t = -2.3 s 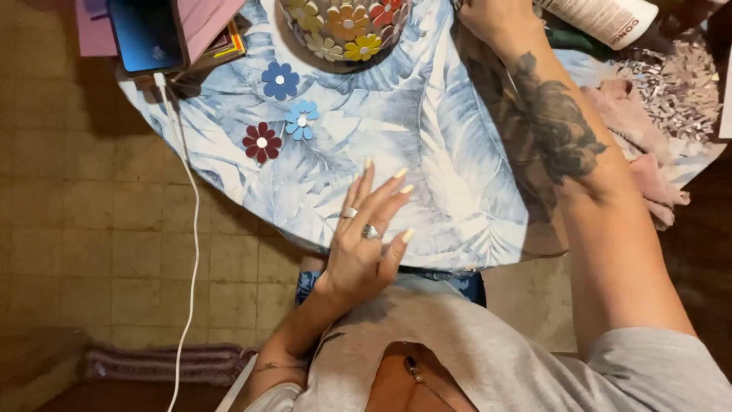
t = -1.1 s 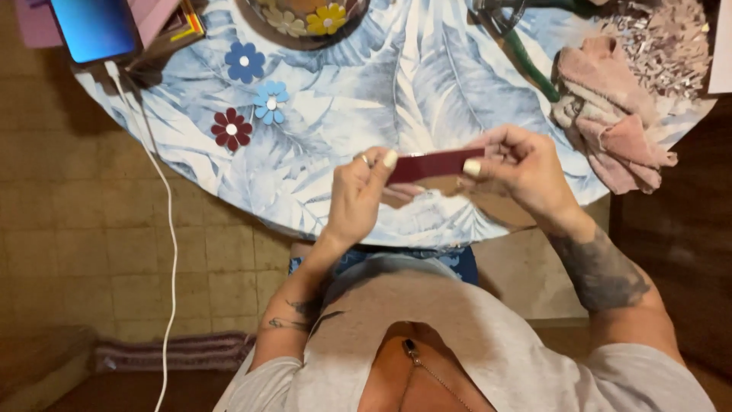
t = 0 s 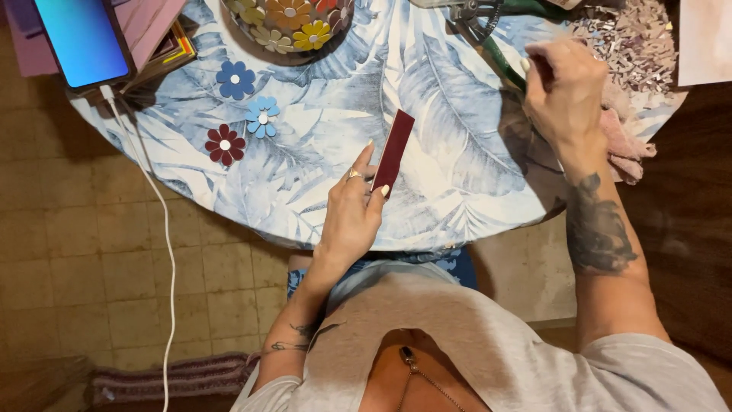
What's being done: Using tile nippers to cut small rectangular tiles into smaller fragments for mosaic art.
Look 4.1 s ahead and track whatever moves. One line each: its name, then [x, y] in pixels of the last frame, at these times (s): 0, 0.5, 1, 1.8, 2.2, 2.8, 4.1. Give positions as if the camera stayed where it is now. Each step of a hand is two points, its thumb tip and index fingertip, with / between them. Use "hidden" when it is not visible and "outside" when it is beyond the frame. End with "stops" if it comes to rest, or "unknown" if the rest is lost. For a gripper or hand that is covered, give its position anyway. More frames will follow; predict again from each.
glass cutter with translucent handle: hidden hidden [415, 15] [434, 187] [428, 186] [424, 185] [423, 173]
left hand: [379, 187]/[387, 187] [392, 200]/[381, 156] [394, 200]/[382, 160] [404, 213]/[381, 168] [402, 214]/[381, 168] [398, 219]/[382, 173] [398, 219]/[383, 171]
right hand: [531, 56]/[529, 49] [431, 12]/[429, 10] outside/[450, 20] [434, 200]/[440, 184] [426, 201]/[434, 187] [424, 203]/[438, 190] [426, 188]/[440, 173]

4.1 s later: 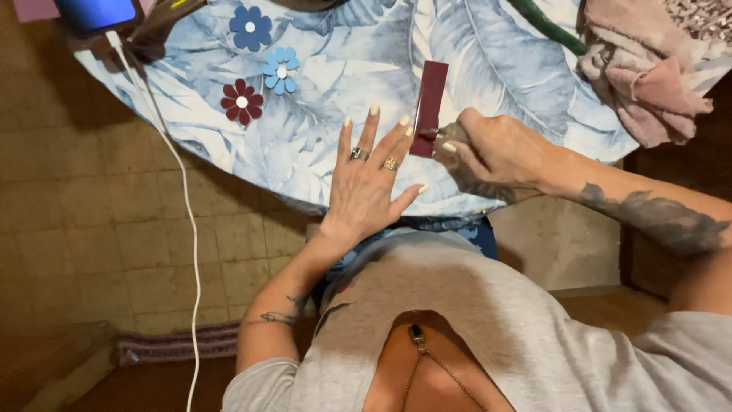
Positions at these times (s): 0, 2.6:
glass cutter with translucent handle: [451, 134] outside
left hand: [424, 184]/[409, 131] [430, 150]/[409, 106]
right hand: [454, 151]/[469, 135] outside

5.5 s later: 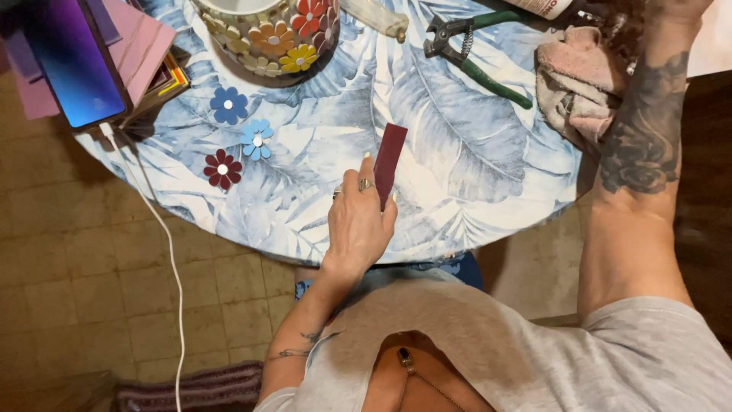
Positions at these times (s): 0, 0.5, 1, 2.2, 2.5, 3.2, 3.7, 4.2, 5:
long maroon glass tile strip: [389, 164] [391, 162] [393, 164] [387, 122] [395, 97] [415, 119] [415, 121] [415, 120] [421, 125]
black-handled flat-jaw pliers: hidden hidden [527, 118] [486, 126] [480, 144] [466, 160] stops
left hand: [387, 198]/[366, 159] [390, 201]/[368, 159] [398, 193]/[363, 152] [380, 160]/[385, 150] [386, 143]/[387, 122] [395, 161]/[399, 140] [390, 162]/[396, 141] [388, 162]/[394, 141] [396, 165]/[403, 147]

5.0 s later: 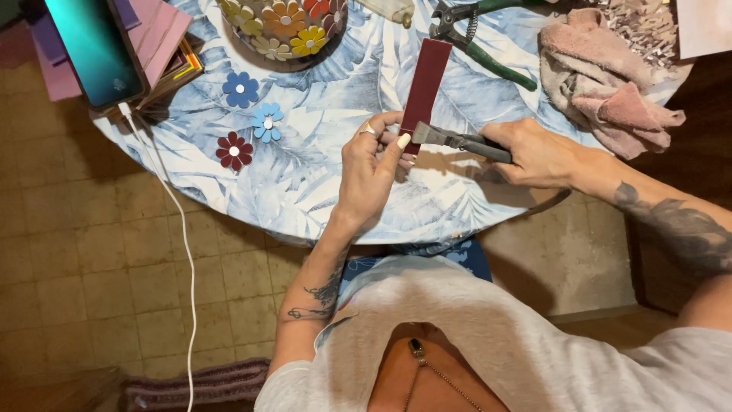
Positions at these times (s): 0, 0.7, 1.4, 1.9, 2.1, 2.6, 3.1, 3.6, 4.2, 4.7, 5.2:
long maroon glass tile strip: [426, 95] [410, 104] [422, 106] [422, 106] [422, 106] [422, 106] [422, 106] [422, 106] [422, 106] [422, 106] [429, 120]
black-handled flat-jaw pliers: [465, 142] [461, 136] [517, 125] [471, 147] [471, 146] [472, 146] [469, 148] [467, 140] [472, 144] [522, 100] [519, 102]
small maroon tile fragment: hidden hidden [403, 138] [410, 143] [408, 145] [411, 145] [409, 146] [403, 144] [411, 143] [392, 150] [391, 145]
left hand: [401, 137]/[408, 120] [391, 133]/[392, 119] [395, 128]/[399, 117] [405, 133]/[409, 125] [403, 134]/[407, 124] [408, 135]/[413, 125] [407, 133]/[411, 126] [400, 130]/[405, 121] [407, 130]/[413, 125] [387, 130]/[392, 128] [402, 98]/[415, 95]
right hand: [494, 166]/[494, 156] [488, 156]/[500, 166] [553, 160]/[557, 137] [507, 170]/[494, 167] [502, 169]/[500, 165] [503, 172]/[495, 168] [500, 168]/[509, 152] [508, 157]/[503, 145] [498, 174]/[508, 165] [522, 146]/[503, 142] [505, 146]/[491, 146]

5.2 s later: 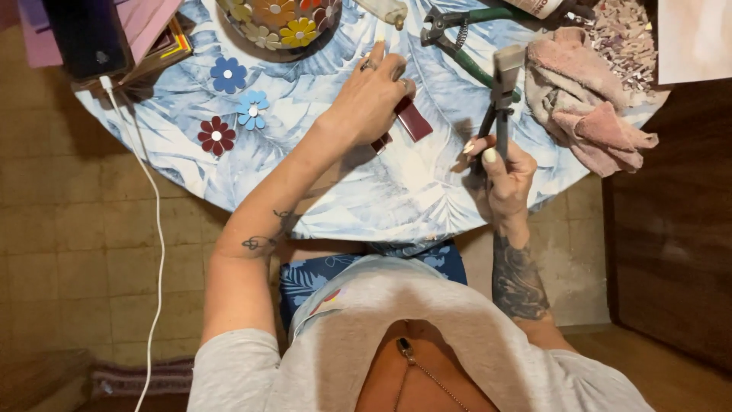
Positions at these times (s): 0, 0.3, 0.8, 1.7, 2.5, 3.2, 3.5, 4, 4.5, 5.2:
black-handled flat-jaw pliers: [502, 109] [484, 111] [495, 105] [491, 106] [496, 106] [451, 29] outside outside stops
left hand: [390, 97]/[403, 95] [384, 96]/[394, 104] [381, 35]/[392, 35] [483, 34]/[487, 24] [377, 179]/[390, 162] [371, 175]/[383, 163] [373, 176]/[384, 169] [307, 173]/[307, 155] [262, 161]/[263, 144] [257, 117]/[226, 94]
right hand: [485, 151]/[472, 151] [476, 153]/[463, 153] [481, 150]/[467, 149] [477, 150]/[461, 150] [476, 153]/[464, 153] outside unknown

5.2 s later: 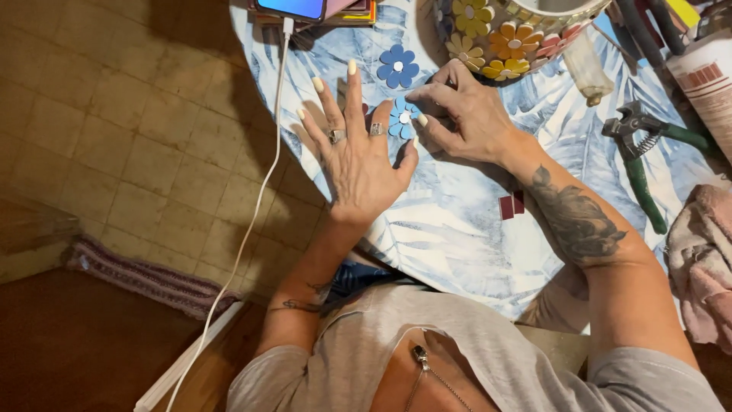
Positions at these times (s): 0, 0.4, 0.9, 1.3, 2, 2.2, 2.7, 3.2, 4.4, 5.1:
left hand: [410, 143]/[392, 103] [413, 134]/[396, 104] [412, 135]/[396, 106] [410, 136]/[394, 99] [405, 138]/[387, 102] [403, 139]/[388, 106] [395, 145]/[386, 104] [386, 144]/[388, 111] [390, 161]/[396, 159] [389, 159]/[391, 161]
right hand: [425, 117]/[410, 95] [425, 118]/[409, 95] [423, 117]/[408, 94] [421, 116]/[409, 91] [429, 114]/[420, 92] [429, 113]/[423, 97] [427, 123]/[426, 102] [429, 115]/[427, 104] [424, 129]/[422, 118] [421, 129]/[421, 119]

